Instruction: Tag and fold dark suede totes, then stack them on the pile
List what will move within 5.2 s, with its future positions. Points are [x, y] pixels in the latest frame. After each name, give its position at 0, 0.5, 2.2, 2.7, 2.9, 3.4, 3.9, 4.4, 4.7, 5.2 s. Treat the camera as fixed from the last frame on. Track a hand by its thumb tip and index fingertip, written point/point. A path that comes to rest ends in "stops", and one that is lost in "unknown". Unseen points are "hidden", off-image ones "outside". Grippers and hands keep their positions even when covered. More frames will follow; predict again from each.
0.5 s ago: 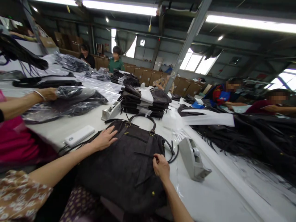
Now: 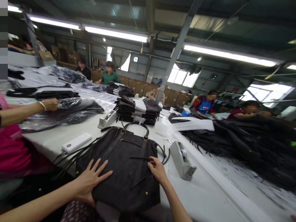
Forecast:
white foam wrapping strip: hidden hidden hidden hidden [139, 129] [139, 124] [134, 125] [129, 141] [130, 145] [129, 147]
left hand: [95, 203]/[112, 170] [96, 195]/[112, 171] unknown
right hand: [151, 162]/[150, 158] [152, 206]/[149, 185] [157, 158]/[156, 152] [143, 129]/[144, 129] [140, 127]/[142, 128] [138, 126]/[138, 128] [135, 132]/[134, 133] [137, 147]/[131, 143] [138, 150]/[132, 145] [133, 150]/[131, 146]

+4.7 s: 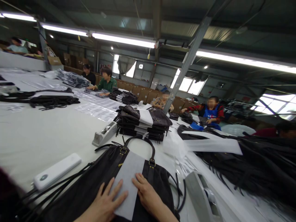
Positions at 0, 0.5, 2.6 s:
dark suede tote bag: [123, 192] [123, 192] outside
white foam wrapping strip: [129, 184] [127, 187] [120, 191]
left hand: [107, 212]/[127, 191] [107, 211]/[126, 199] outside
right hand: [141, 189]/[131, 179] [133, 192]/[130, 181] outside

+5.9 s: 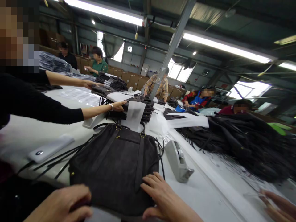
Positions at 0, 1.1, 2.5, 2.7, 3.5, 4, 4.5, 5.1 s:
dark suede tote bag: [118, 166] [121, 155] [126, 153] [125, 155] [124, 156] [123, 155] [123, 155] [125, 156]
right hand: [143, 218]/[141, 187] [157, 173]/[161, 170] [134, 173]/[144, 157] [136, 168]/[143, 163] [138, 165]/[141, 162] [138, 166]/[140, 162] [138, 167]/[140, 162] [157, 176]/[161, 168]

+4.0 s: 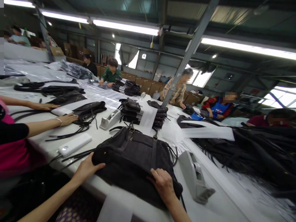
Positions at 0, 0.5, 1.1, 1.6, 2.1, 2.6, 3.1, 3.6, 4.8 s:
left hand: [102, 162]/[97, 154] [116, 177]/[121, 175] [116, 171]/[119, 166] [113, 165]/[118, 168] [96, 162]/[109, 161] [93, 163]/[109, 166] [89, 169]/[111, 166] [90, 163]/[108, 161] [176, 158]/[173, 157]
right hand: [149, 177]/[151, 172] [149, 177]/[151, 172] [169, 190]/[173, 183] [157, 183]/[156, 186] [163, 191]/[158, 185] [167, 210]/[159, 189] [158, 207]/[156, 188] [156, 203]/[151, 188] [125, 188]/[125, 170]

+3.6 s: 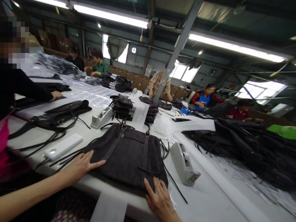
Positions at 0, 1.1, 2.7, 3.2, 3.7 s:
dark suede tote bag: [126, 158] [130, 155] [130, 155] [138, 157] [129, 152]
left hand: [83, 162]/[103, 158] [168, 148]/[165, 147] unknown
right hand: [152, 189]/[146, 177] [122, 181]/[121, 164] [133, 174]/[133, 174] [133, 174]/[134, 176] unknown

